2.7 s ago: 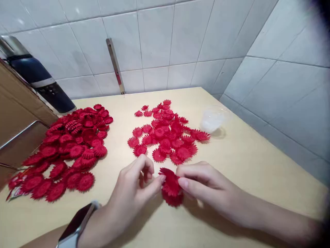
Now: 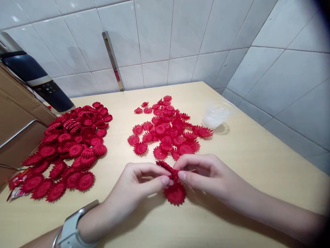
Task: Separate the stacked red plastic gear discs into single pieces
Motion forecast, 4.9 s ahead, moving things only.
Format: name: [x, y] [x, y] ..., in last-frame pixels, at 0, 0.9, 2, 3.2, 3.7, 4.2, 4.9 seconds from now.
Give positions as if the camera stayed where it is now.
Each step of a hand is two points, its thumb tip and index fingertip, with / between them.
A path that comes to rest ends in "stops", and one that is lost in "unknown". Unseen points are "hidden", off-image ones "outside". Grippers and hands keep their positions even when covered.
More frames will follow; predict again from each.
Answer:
stack of red gear discs: [169, 171] [170, 173] [171, 174] [174, 168] [170, 173] [170, 179] [170, 173]
left hand: [173, 180]/[174, 181] [176, 183]/[177, 186] [166, 181]/[167, 185] [178, 190]/[179, 180] [171, 180]/[177, 185] [174, 190]/[174, 190] [171, 178]/[174, 184]
right hand: [174, 174]/[176, 183] [175, 180]/[180, 192] [181, 176]/[185, 186] [179, 181]/[181, 187] [181, 184]/[177, 189] [171, 190]/[179, 195] [174, 177]/[173, 185]

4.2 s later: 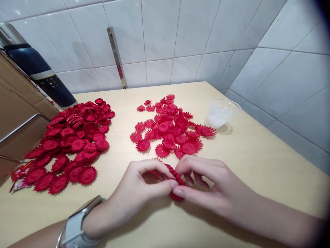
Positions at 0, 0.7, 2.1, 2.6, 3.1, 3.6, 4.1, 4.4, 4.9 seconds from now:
stack of red gear discs: [174, 175] [174, 169] [182, 153] [176, 161] [171, 166] [174, 168] [173, 176] [173, 175] [180, 171]
left hand: [177, 186]/[178, 185] [175, 174]/[178, 180] [142, 144]/[139, 141] [177, 176]/[183, 171] [175, 173]/[176, 180] [176, 174]/[179, 179] [180, 185]/[179, 187] [178, 186]/[174, 184] [175, 173]/[172, 180]
right hand: [174, 185]/[182, 190] [178, 173]/[177, 181] [185, 151]/[197, 164] [179, 167]/[184, 180] [175, 174]/[177, 180] [178, 171]/[180, 180] [173, 191]/[176, 189] [177, 181]/[177, 191] [185, 166]/[192, 173]

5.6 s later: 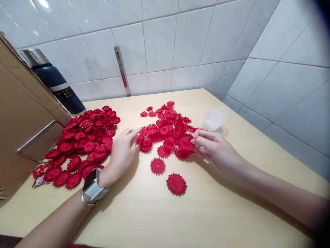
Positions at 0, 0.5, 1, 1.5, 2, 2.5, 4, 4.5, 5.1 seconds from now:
stack of red gear discs: [186, 145] [175, 158] [171, 165] [170, 163] [171, 162] [171, 165] [182, 148] [173, 160] [173, 161]
thin red gear disc: hidden hidden hidden hidden hidden hidden [147, 139] [137, 146] [137, 146]
left hand: [137, 137]/[144, 130] [169, 170]/[173, 170] [177, 172]/[180, 178] [176, 172]/[177, 174] [173, 162]/[173, 175] [176, 170]/[176, 175] [150, 142]/[144, 144] [176, 169]/[177, 168] [176, 173]/[178, 172]
right hand: [192, 142]/[200, 147] [180, 156]/[183, 162] [178, 169]/[177, 173] [178, 173]/[171, 167] [177, 167]/[172, 173] [178, 172]/[174, 177] [185, 142]/[188, 149] [178, 169]/[175, 169] [178, 168]/[176, 167]

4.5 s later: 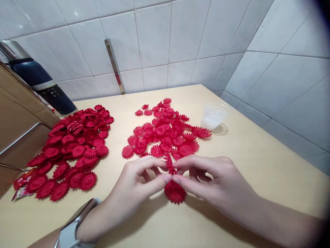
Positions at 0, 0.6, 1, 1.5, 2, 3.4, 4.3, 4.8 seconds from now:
stack of red gear discs: [170, 166] [170, 168] [169, 169] [168, 169] [168, 170] [177, 160] [173, 164] [168, 168]
left hand: [174, 178]/[175, 176] [174, 182]/[176, 180] [171, 179]/[170, 180] [175, 184]/[173, 184] [173, 179]/[173, 185] [156, 159]/[156, 164] [173, 175]/[178, 170] [171, 176]/[173, 180]
right hand: [176, 176]/[173, 177] [176, 175]/[173, 174] [173, 176]/[172, 179] [173, 182]/[174, 187] [171, 182]/[172, 186] [184, 162]/[189, 166] [178, 177]/[180, 180] [176, 174]/[175, 182]

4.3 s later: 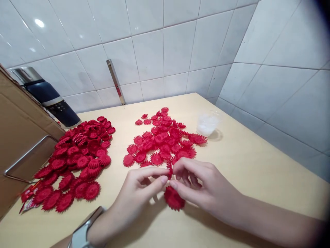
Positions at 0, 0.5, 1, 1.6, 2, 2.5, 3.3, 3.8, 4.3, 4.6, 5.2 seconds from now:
stack of red gear discs: [170, 170] [167, 174] [167, 180] [174, 166] [175, 161] [170, 176] [167, 177] [172, 172] [166, 176] [164, 176] [166, 181]
thin red gear disc: hidden hidden hidden [158, 163] [145, 147] stops
left hand: [171, 180]/[176, 177] [170, 182]/[172, 186] [173, 189]/[171, 192] [152, 164]/[152, 169] [144, 154]/[140, 156] [174, 183]/[178, 189] [167, 180]/[168, 190] [171, 182]/[172, 184] [172, 185]/[168, 187] [173, 186]/[169, 186] [177, 196]/[170, 194]
right hand: [175, 183]/[177, 186] [174, 180]/[174, 188] [169, 188]/[171, 193] [180, 167]/[185, 173] [180, 161]/[185, 166] [180, 179]/[176, 184] [177, 185]/[165, 171] [171, 174]/[171, 165] [171, 187]/[174, 187] [170, 180]/[170, 186] [168, 187]/[173, 194]

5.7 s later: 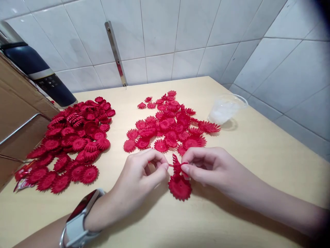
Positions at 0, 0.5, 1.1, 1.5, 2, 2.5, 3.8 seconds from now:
stack of red gear discs: [177, 167] [181, 154] [176, 159] [176, 161] [174, 165] [173, 168] [179, 163]
thin red gear disc: [173, 166] [139, 134] hidden hidden hidden hidden hidden
left hand: [167, 166]/[168, 173] [134, 133]/[137, 134] [170, 173]/[174, 173] [177, 172]/[179, 179] [179, 177]/[179, 182] [182, 174]/[179, 181] [175, 169]/[173, 176]
right hand: [179, 167]/[185, 176] [186, 156]/[193, 161] [182, 161]/[186, 170] [180, 170]/[183, 181] [180, 175]/[184, 184] [178, 175]/[182, 183] [185, 162]/[194, 170]

